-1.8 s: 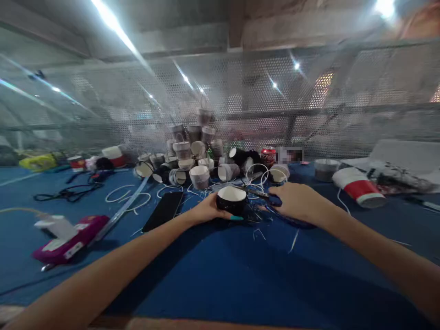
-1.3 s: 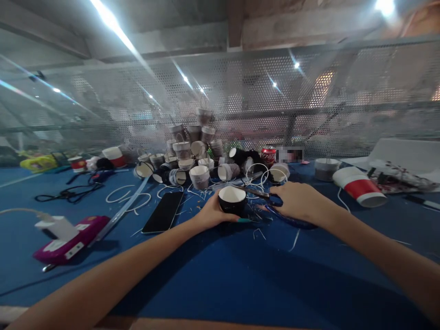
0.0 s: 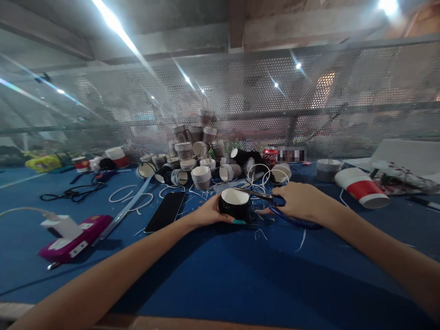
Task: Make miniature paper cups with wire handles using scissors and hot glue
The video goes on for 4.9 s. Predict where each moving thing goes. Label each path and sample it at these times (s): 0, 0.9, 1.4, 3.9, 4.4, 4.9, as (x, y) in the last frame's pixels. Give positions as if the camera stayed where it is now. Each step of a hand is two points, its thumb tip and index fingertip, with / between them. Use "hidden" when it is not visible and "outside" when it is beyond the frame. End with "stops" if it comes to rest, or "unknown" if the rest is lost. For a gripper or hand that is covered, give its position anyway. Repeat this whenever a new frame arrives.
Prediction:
short black paper cup: (234, 204) (234, 205) (234, 205) (227, 195) (231, 194) (233, 200)
blue-handled scissors: (274, 202) (271, 202) (270, 201) (268, 186) (269, 193) (269, 198)
left hand: (236, 223)/(237, 194) (237, 224)/(239, 195) (237, 225)/(238, 195) (227, 192)/(228, 187) (238, 203)/(223, 181) (236, 218)/(229, 181)
right hand: (268, 206)/(275, 204) (268, 209)/(275, 202) (264, 207)/(274, 200) (263, 180)/(270, 203) unknown

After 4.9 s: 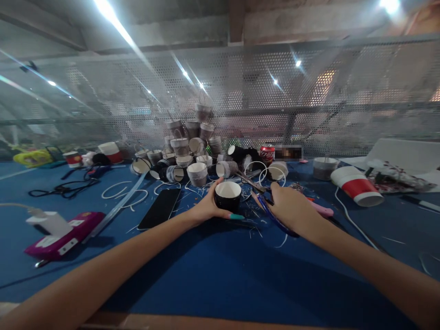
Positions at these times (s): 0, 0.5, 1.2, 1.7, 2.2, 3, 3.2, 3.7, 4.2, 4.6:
short black paper cup: (228, 197) (229, 199) (229, 200) (229, 200) (229, 202) (230, 203) (230, 202) (230, 203) stops
left hand: (231, 215)/(226, 178) (237, 218)/(233, 189) (237, 219)/(232, 189) (234, 220)/(233, 191) (231, 223)/(234, 191) (233, 223)/(234, 188) (233, 223)/(235, 188) (233, 222)/(235, 192) (237, 225)/(234, 191) (232, 228)/(237, 194)
right hand: (258, 195)/(270, 195) (261, 205)/(273, 200) (260, 204)/(273, 208) (261, 203)/(273, 204) (262, 203)/(274, 206) (264, 207)/(276, 204) (263, 211)/(280, 207) (264, 207)/(277, 207) (263, 205)/(280, 206) (262, 209)/(275, 205)

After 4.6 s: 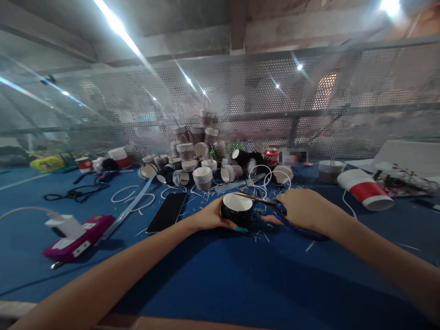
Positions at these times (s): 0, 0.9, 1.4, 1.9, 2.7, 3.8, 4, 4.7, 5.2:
short black paper cup: (237, 209) (237, 209) (238, 210) (237, 206) (237, 207) (236, 207) (229, 198) (230, 196) (234, 198)
blue-handled scissors: (275, 207) (272, 206) (274, 204) (280, 197) (276, 203) (276, 197) (277, 185) (274, 190) (274, 194)
left hand: (239, 231)/(243, 197) (234, 231)/(241, 200) (235, 231)/(240, 201) (239, 226)/(238, 195) (241, 228)/(240, 195) (238, 226)/(240, 197) (231, 205)/(233, 192) (235, 208)/(234, 190) (239, 211)/(232, 186)
right hand: (269, 212)/(282, 208) (267, 213)/(279, 207) (267, 209)/(280, 208) (271, 201)/(281, 196) (270, 207)/(283, 207) (267, 199)/(283, 198) (269, 188)/(284, 194) (267, 190)/(280, 202) (265, 194)/(278, 205)

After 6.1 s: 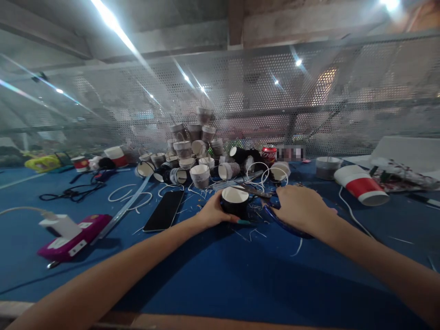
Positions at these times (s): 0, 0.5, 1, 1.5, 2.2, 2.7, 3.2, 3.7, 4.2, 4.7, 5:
blue-handled scissors: (269, 199) (271, 201) (271, 201) (274, 196) (271, 199) (274, 195) (273, 196) (276, 187) (275, 194) (275, 195) (274, 190)
right hand: (264, 201)/(279, 201) (267, 205)/(283, 208) (266, 203)/(280, 207) (268, 197)/(276, 195) (264, 199)/(276, 199) (268, 198)/(277, 192) (266, 199)/(277, 195) (271, 192)/(280, 189) (269, 200)/(278, 191) (268, 200)/(281, 198) (272, 193)/(277, 190)

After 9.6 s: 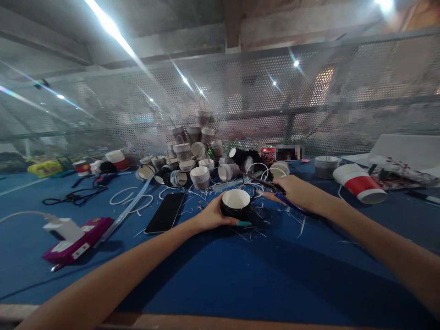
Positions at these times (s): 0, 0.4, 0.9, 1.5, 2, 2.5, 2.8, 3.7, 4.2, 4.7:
short black paper cup: (236, 204) (235, 203) (234, 204) (236, 203) (236, 204) (237, 205) (238, 206) (230, 197) (226, 194) (224, 189)
blue-handled scissors: (274, 188) (271, 196) (270, 197) (272, 196) (272, 197) (272, 195) (273, 197) (274, 185) (271, 190) (269, 189)
left hand: (241, 224)/(239, 193) (242, 223)/(240, 192) (241, 222)/(239, 193) (241, 221)/(240, 191) (240, 221)/(238, 192) (242, 224)/(238, 194) (241, 225)/(240, 195) (237, 209)/(238, 192) (231, 195)/(227, 188) (230, 197)/(224, 186)
right hand: (267, 194)/(274, 194) (267, 201)/(274, 194) (263, 201)/(278, 199) (266, 201)/(277, 194) (263, 202)/(279, 198) (267, 201)/(278, 194) (268, 203)/(278, 196) (266, 185)/(281, 197) (258, 199)/(269, 205) (261, 191)/(269, 203)

